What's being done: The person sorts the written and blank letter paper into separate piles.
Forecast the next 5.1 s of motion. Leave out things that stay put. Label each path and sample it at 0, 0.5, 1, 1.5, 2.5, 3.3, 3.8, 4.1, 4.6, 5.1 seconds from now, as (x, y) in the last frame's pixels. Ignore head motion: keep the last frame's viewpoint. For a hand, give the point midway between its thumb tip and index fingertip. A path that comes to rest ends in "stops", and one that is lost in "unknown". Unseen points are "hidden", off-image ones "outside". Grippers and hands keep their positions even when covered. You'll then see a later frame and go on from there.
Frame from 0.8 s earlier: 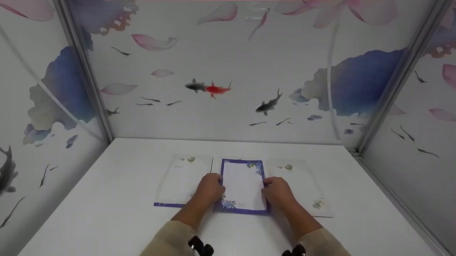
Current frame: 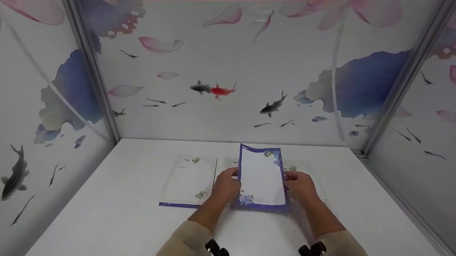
blue-bordered blank letter paper: (261, 177) (291, 183) (303, 190) stops
left hand: (242, 175) (270, 182) (285, 188) (287, 189) (236, 167) (240, 180) (241, 191) stops
right hand: (287, 178) (316, 183) (328, 187) (328, 184) (273, 166) (261, 177) (258, 196) (259, 196) (260, 194) (264, 194)

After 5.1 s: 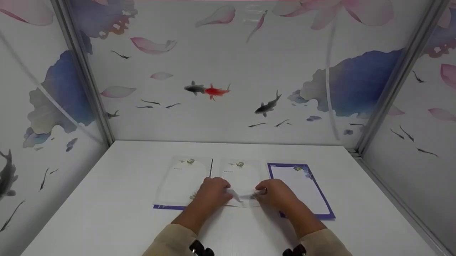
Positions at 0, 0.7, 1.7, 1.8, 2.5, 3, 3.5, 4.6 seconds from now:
white floral letter paper with writing: (242, 183) (241, 181) (238, 174) (235, 173) (199, 177) (190, 182) (189, 183) (185, 183)
left hand: (235, 191) (226, 177) (218, 174) (215, 173) (180, 175) (171, 178) (170, 178) (208, 167)
right hand: (259, 195) (266, 182) (263, 179) (260, 178) (226, 180) (215, 184) (213, 186) (253, 170)

